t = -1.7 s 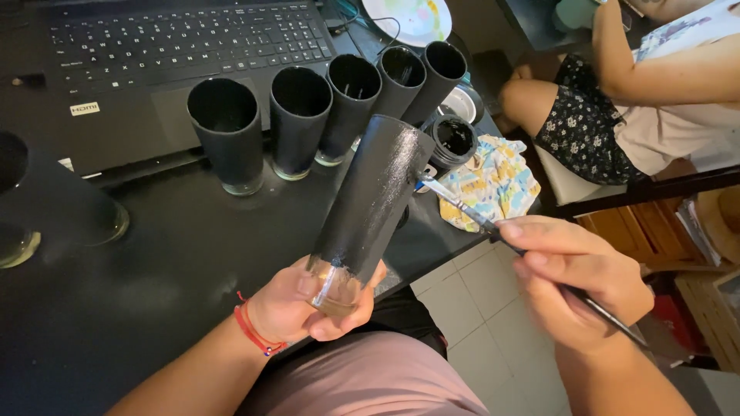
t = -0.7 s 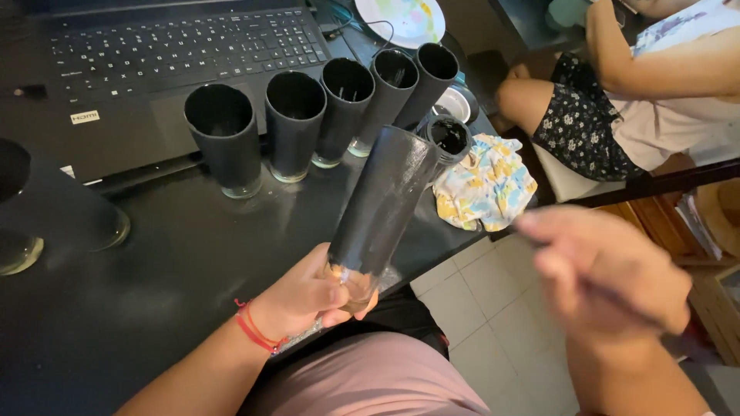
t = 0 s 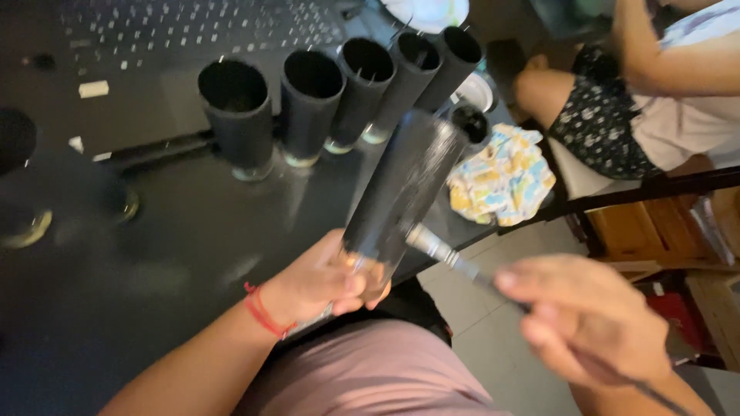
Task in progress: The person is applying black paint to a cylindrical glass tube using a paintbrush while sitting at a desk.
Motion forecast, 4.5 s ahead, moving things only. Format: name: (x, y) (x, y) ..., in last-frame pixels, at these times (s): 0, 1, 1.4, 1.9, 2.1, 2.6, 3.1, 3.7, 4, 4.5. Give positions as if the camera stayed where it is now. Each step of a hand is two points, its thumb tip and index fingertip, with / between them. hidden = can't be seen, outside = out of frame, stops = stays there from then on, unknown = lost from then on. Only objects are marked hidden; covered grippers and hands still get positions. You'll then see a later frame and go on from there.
black-painted tall glass: (401, 202) (397, 188) (419, 198) (393, 182) (395, 185) (397, 204) (401, 204) (409, 216) (411, 216) (394, 199)
black-handled paintbrush: (543, 320) (633, 136) (563, 103) (559, 103) (558, 101) (560, 102) (541, 101) (496, 109) (492, 108) (641, 114)
left hand: (371, 285)/(354, 292) (388, 281)/(380, 225) (382, 278)/(387, 233) (367, 283)/(386, 266) (362, 280)/(371, 260) (354, 284)/(393, 286) (355, 288)/(377, 283) (358, 298)/(363, 290) (358, 296)/(366, 294) (373, 275)/(377, 264)
right hand: (533, 324)/(537, 299) (639, 110)/(641, 132) (521, 106)/(540, 109) (523, 104)/(536, 111) (523, 103)/(536, 109) (523, 105)/(537, 112) (505, 103)/(521, 109) (463, 119)/(497, 148) (463, 116)/(510, 147) (686, 87)/(647, 120)

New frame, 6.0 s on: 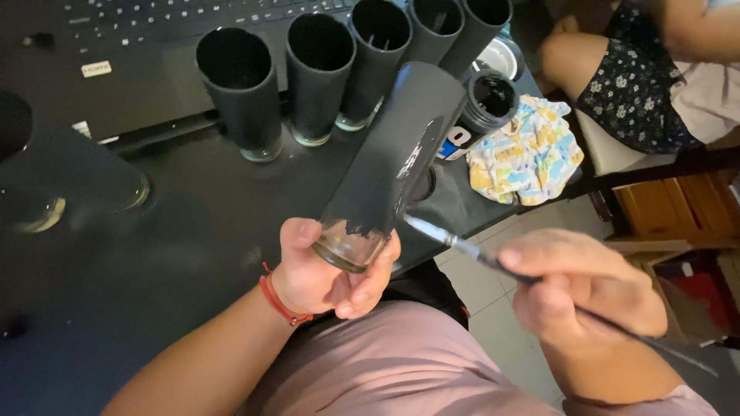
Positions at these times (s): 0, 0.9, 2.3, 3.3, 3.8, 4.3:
black-painted tall glass: (391, 165) (399, 169) (393, 183) (409, 200) (411, 203) (401, 195)
black-handled paintbrush: (555, 295) (533, 320) (605, 219) (655, 259) (630, 288) (541, 308)
left hand: (317, 232)/(377, 269) (322, 247)/(380, 275) (313, 253)/(371, 284) (327, 267)/(394, 279) (325, 270)/(389, 280) (313, 262)/(381, 276)
right hand: (558, 284)/(569, 284) (558, 307)/(639, 319) (585, 224)/(595, 213) (620, 244)/(624, 242) (586, 260)/(601, 240) (532, 292)/(529, 279)

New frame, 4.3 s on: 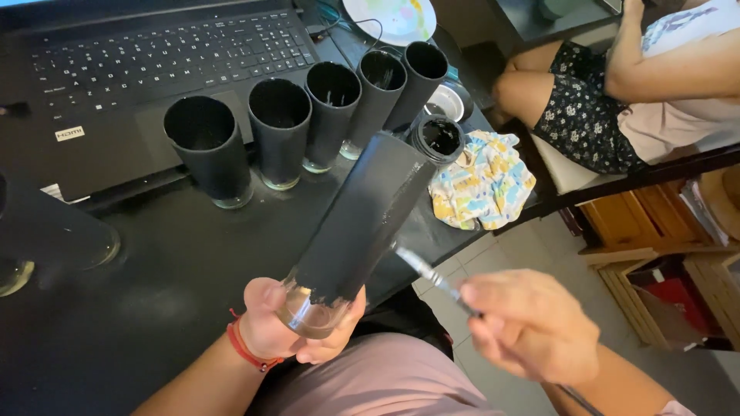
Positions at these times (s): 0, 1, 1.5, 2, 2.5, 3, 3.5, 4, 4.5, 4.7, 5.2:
black-painted tall glass: (360, 232) (370, 215) (361, 212) (361, 208) (364, 210) (363, 201) (365, 205) (362, 198) (365, 193) (371, 198) (367, 201)
black-handled paintbrush: (495, 327) (486, 348) (490, 349) (505, 327) (529, 319) (526, 312) (491, 354) (489, 342) (508, 324) (497, 342) (520, 328)
left hand: (279, 301)/(346, 309) (321, 292)/(347, 309) (318, 299)/(309, 292) (321, 299)/(312, 286) (329, 295)/(313, 286) (316, 286)/(322, 291) (332, 289)/(320, 293) (338, 284)/(307, 279) (336, 290)/(298, 277) (340, 293)/(305, 279) (340, 292)/(306, 282)
right hand: (486, 312)/(482, 300) (480, 338)/(468, 300) (475, 325)/(477, 300) (489, 339)/(488, 330) (485, 321)/(489, 301) (500, 323)/(478, 303) (475, 350)/(471, 328) (452, 326)/(460, 315) (464, 298)/(476, 304) (456, 313)/(468, 318) (489, 317)/(489, 308)

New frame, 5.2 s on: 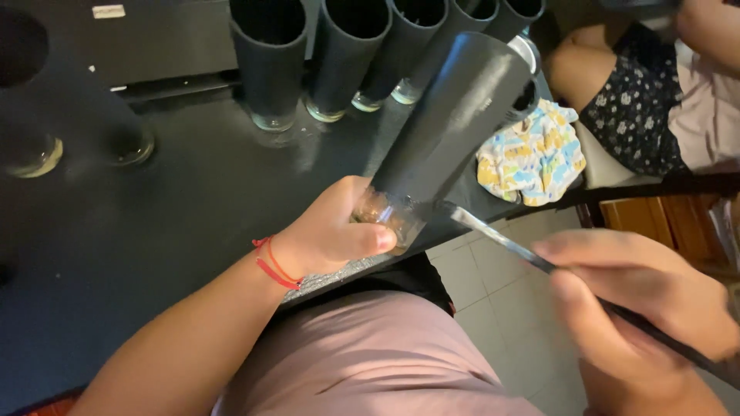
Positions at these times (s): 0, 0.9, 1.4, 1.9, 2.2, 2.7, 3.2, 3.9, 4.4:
black-painted tall glass: (438, 140) (416, 139) (401, 156) (376, 189) (373, 194) (403, 181) (426, 161) (421, 141) (422, 140)
black-handled paintbrush: (595, 300) outside (610, 59) (577, 59) (545, 73) (604, 53) (704, 88) (605, 214) (571, 265)
left hand: (392, 234)/(355, 218) (399, 237)/(389, 224) (400, 247)/(384, 239) (379, 270)/(374, 208) (370, 281)/(363, 205) (407, 257)/(398, 204) (422, 233)/(390, 239) (387, 231)/(365, 223) (396, 230)/(362, 229)
right hand: (560, 284)/(559, 275) (726, 126)/(736, 129) (576, 59)/(568, 71) (537, 66)/(547, 69) (513, 81)/(522, 82) (564, 55)/(579, 71) outside (615, 243)/(634, 208) (574, 260)/(543, 226)

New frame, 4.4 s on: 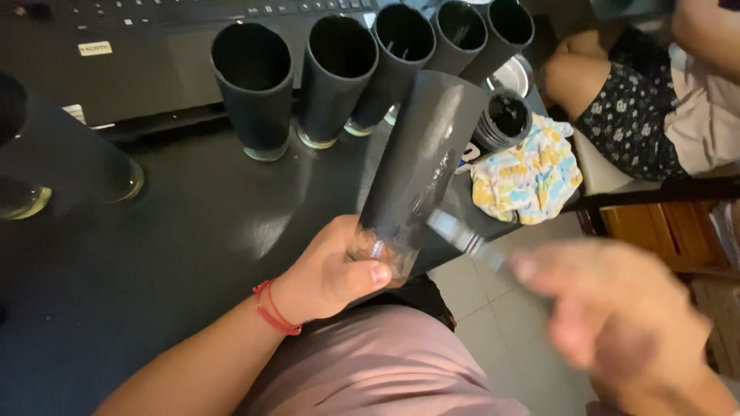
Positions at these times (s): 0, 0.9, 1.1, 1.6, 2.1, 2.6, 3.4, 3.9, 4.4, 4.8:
black-painted tall glass: (414, 177) (420, 173) (418, 179) (427, 197) (430, 211) (423, 212) (425, 200) (427, 200) (428, 196) (434, 220)
black-handled paintbrush: (567, 306) (613, 223) (621, 273) (644, 267) (673, 260) (672, 277) (583, 348) (607, 323) (572, 357) (679, 248)
left hand: (389, 269)/(355, 266) (392, 270)/(365, 255) (384, 273)/(377, 264) (395, 288)/(357, 273) (361, 292)/(368, 285) (348, 286)/(371, 282) (369, 285)/(354, 280) (373, 289)/(359, 274) (372, 289)/(366, 277) (367, 308)/(372, 301)
right hand: (569, 301)/(537, 264) (600, 248)/(611, 236) (631, 293)/(624, 284) (655, 273)/(665, 278) (669, 275)/(700, 270) (677, 300)/(674, 289) (580, 344)/(551, 331) (596, 332)/(585, 304) (584, 348)/(571, 320) (734, 303)/(693, 260)

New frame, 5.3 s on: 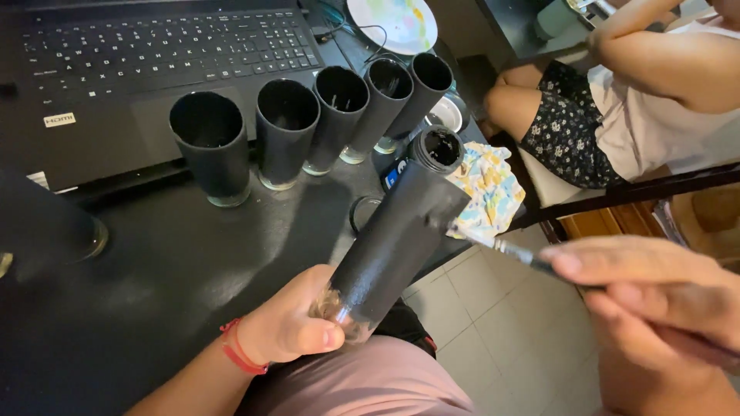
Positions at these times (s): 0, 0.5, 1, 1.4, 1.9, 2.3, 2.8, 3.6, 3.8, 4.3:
black-painted tall glass: (387, 252) (392, 250) (392, 242) (393, 239) (394, 231) (392, 216) (380, 210) (385, 232) (380, 240) (385, 249)
black-handled paintbrush: (590, 285) (574, 312) (590, 301) (573, 315) (597, 297) (506, 360) (529, 330) (583, 300) (533, 363) (606, 274)
left hand: (351, 332)/(339, 324) (362, 334)/(342, 318) (362, 326)/(339, 309) (362, 324)/(346, 300) (363, 317)/(336, 290) (365, 305)/(331, 289) (358, 302)/(341, 296) (333, 316)/(335, 308) (326, 322)/(371, 298) (330, 331)/(342, 323)
right hand: (608, 283)/(598, 263) (583, 321)/(565, 285) (580, 307)/(562, 266) (556, 307)/(578, 292) (575, 317)/(566, 291) (498, 353)/(503, 341) (519, 351)/(524, 342) (590, 304)/(543, 281) (545, 364)/(519, 335) (603, 276)/(614, 271)

